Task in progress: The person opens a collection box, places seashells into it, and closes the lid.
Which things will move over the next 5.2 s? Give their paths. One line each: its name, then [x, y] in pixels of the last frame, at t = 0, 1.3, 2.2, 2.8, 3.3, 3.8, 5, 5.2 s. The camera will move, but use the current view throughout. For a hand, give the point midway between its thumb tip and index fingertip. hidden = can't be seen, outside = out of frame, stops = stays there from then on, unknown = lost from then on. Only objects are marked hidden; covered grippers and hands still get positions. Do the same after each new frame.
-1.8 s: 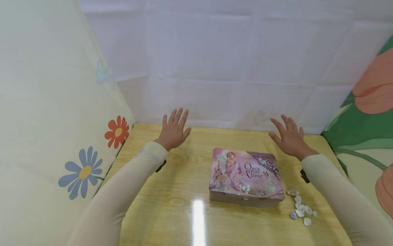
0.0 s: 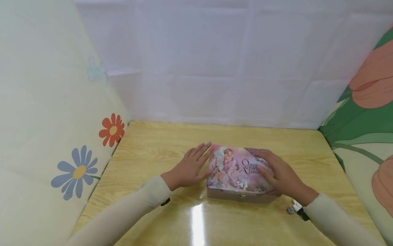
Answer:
right hand: [241, 160] [229, 205] [229, 203] [230, 202] [230, 202] [230, 201] [235, 180] [235, 174]

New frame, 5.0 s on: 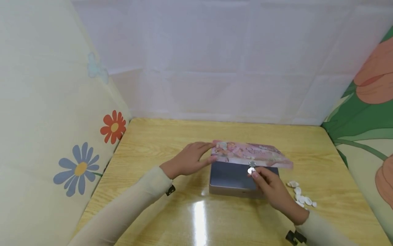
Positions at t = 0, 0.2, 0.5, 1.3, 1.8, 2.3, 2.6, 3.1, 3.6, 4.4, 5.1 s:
pink tin box with hinged lid: [247, 167] [246, 167] [246, 167] [245, 164] [245, 160] stops
left hand: [203, 150] [204, 146] [204, 144] [203, 132] [204, 125] [204, 122] [200, 117] [203, 126] stops
right hand: [237, 173] [238, 168] [238, 164] [238, 147] [238, 136] [237, 132] [237, 132] [237, 131] [237, 132] [271, 131] [269, 135]

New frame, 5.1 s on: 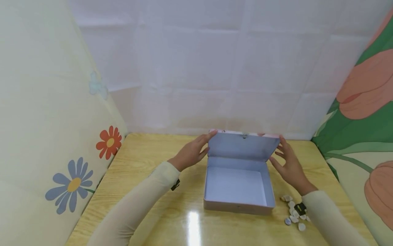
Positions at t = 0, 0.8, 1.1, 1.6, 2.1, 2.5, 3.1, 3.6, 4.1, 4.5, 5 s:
left hand: [200, 140] [199, 139] [198, 140] [198, 140] [197, 140] [196, 141] [196, 144] [196, 145] [196, 147] stops
right hand: [262, 147] [261, 145] [260, 146] [260, 146] [258, 148] [256, 149] [255, 149] [252, 150] [251, 152] stops

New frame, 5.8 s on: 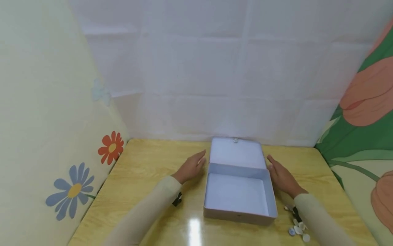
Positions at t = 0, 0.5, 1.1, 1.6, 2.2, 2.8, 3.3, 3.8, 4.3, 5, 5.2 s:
left hand: [193, 154] [196, 167] [201, 182] [201, 186] [200, 187] [201, 191] stops
right hand: [255, 160] [261, 164] [265, 175] [265, 182] [268, 186] [269, 189] [270, 190] [276, 194] [275, 196] [275, 201] [275, 201]

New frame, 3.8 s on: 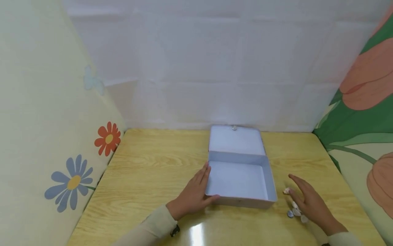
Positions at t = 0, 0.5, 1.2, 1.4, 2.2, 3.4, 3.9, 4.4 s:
white spiral seashell: [287, 191] [287, 191] [287, 191] [287, 191] [287, 191] [286, 180] [279, 171] [272, 170]
right hand: [274, 181] [273, 183] [273, 188] [273, 188] [272, 190] [271, 179] [265, 171] [258, 169]

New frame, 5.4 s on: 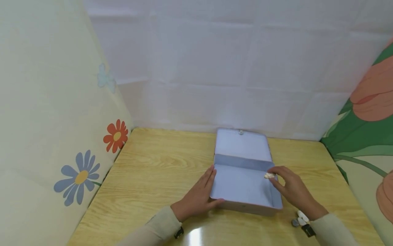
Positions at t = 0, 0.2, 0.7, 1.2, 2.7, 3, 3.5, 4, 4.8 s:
right hand: [254, 174] [253, 176] [253, 179] [253, 179] [255, 179] [263, 179] [273, 181] [279, 189] [277, 200]

